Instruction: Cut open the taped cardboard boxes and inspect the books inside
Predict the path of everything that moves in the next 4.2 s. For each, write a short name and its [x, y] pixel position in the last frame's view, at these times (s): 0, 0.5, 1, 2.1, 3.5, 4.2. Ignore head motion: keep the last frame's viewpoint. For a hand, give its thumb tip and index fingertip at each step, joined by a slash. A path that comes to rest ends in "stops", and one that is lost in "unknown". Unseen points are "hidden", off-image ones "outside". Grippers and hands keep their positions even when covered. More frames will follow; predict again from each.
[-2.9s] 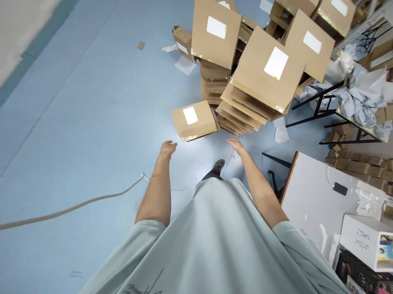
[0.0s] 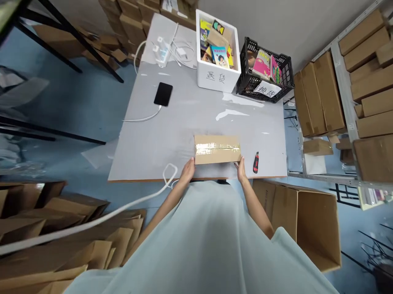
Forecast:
left hand: [194, 156]/[199, 158] [197, 154]/[198, 149] [191, 153]/[193, 155] [194, 143]/[196, 145] unknown
right hand: [245, 155]/[237, 152] [248, 156]/[240, 153] [243, 157]/[233, 160] [242, 145]/[239, 142] [240, 164]/[238, 163] [243, 150]/[241, 146]

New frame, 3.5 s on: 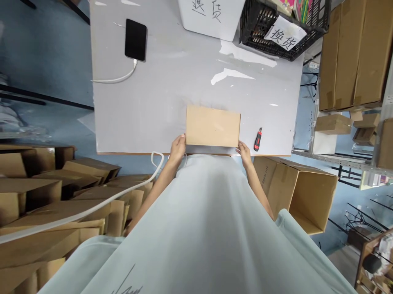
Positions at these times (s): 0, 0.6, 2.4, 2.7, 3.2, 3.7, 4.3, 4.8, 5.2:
small taped cardboard box: [212, 127] [209, 116] [233, 118] [208, 123] [225, 125] [235, 129] [200, 125] [219, 125] [220, 126]
right hand: [238, 141]/[236, 139] [241, 126]/[239, 120] [255, 119]/[251, 108] [230, 124]/[223, 120] [254, 127]/[249, 124] [257, 130]/[256, 122] [226, 127]/[225, 121] [249, 125]/[250, 122] [236, 127]/[241, 118]

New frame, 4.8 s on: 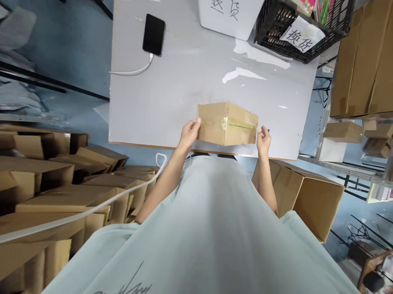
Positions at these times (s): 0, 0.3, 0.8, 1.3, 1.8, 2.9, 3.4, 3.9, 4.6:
small taped cardboard box: [228, 124] [230, 125] [222, 126] [239, 132] [246, 131] [227, 127] [226, 125] stops
red and black utility knife: [268, 133] [268, 133] [268, 133] [268, 133] [268, 133] [265, 143] [226, 136] [158, 128] hidden
left hand: [201, 117]/[202, 125] [214, 121]/[210, 122] [205, 123]/[198, 121] [211, 120]/[210, 122] [230, 128]/[224, 126] [212, 129]/[202, 117] [211, 133]/[209, 120] [211, 134]/[211, 120] [211, 130]/[208, 120]
right hand: [258, 126]/[259, 123] [246, 128]/[250, 119] [241, 129]/[234, 123] [269, 135]/[269, 130] [270, 136]/[269, 128] [259, 144]/[265, 138] [252, 127]/[248, 131] [214, 128]/[220, 127] unknown

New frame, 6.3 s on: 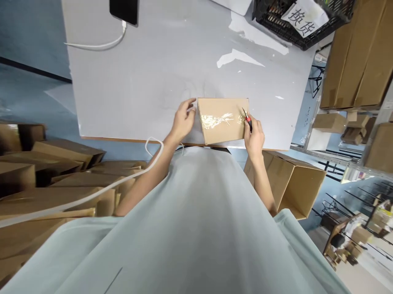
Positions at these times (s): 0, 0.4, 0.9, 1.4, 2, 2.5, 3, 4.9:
small taped cardboard box: [223, 120] [220, 120] [222, 121] [221, 122] [222, 122] [222, 119] [221, 119] [212, 118]
red and black utility knife: [248, 120] [240, 127] [209, 129] [205, 131] [206, 142] [253, 133] [247, 125] [249, 122]
left hand: [195, 103]/[198, 97] [203, 106]/[204, 99] [204, 106]/[205, 101] [204, 107]/[206, 102] [202, 103]/[204, 100] [248, 119]/[248, 116] [245, 118]/[246, 115] [185, 114]/[186, 104]
right hand: [247, 121]/[246, 114] [237, 128]/[238, 120] [205, 133]/[206, 121] [202, 135]/[205, 127] [208, 150]/[208, 140] [252, 134]/[251, 124] [248, 127]/[246, 118] [247, 125]/[245, 121]

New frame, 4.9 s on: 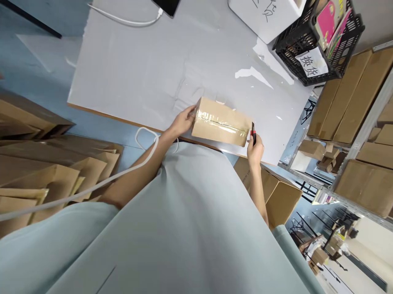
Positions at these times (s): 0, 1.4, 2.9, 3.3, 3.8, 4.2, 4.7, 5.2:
red and black utility knife: [253, 135] [229, 126] [253, 134] [246, 137] [213, 132] [208, 132] [203, 135] [225, 150]
left hand: [198, 113]/[199, 104] [199, 123]/[200, 109] [198, 109]/[194, 103] [206, 102]/[211, 98] [212, 111]/[215, 104] [210, 110]/[216, 104] [210, 110]/[216, 103] [216, 109]/[216, 97]
right hand: [252, 136]/[250, 132] [231, 128]/[226, 130] [252, 135]/[248, 133] [247, 138]/[247, 132] [209, 135]/[212, 122] [205, 134]/[209, 122] [203, 144]/[205, 134] [224, 153]/[227, 140]

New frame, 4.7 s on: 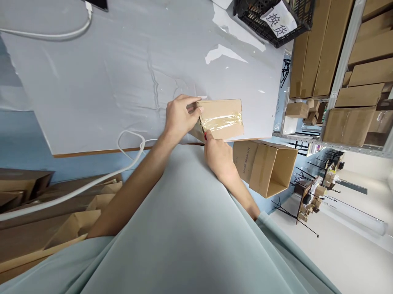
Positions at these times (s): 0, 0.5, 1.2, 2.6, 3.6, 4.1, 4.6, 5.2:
small taped cardboard box: [219, 120] [219, 119] [220, 117] [216, 120] [198, 121] [204, 117] [223, 112] [223, 103]
red and black utility knife: [204, 135] [247, 138] [272, 117] [257, 127] [247, 115] [268, 122] stops
left hand: [201, 109]/[203, 99] [208, 107]/[203, 94] [241, 117]/[240, 113] [240, 120]/[242, 115] [182, 115]/[153, 97] [169, 105]/[159, 99] [202, 107]/[199, 105] [225, 123]/[225, 122]
right hand: [210, 143]/[206, 133] [232, 144]/[228, 131] [243, 124]/[238, 116] [246, 137]/[242, 129] [238, 120]/[242, 114] [235, 116]/[228, 116] [247, 113]/[244, 105] [232, 103]/[242, 85]

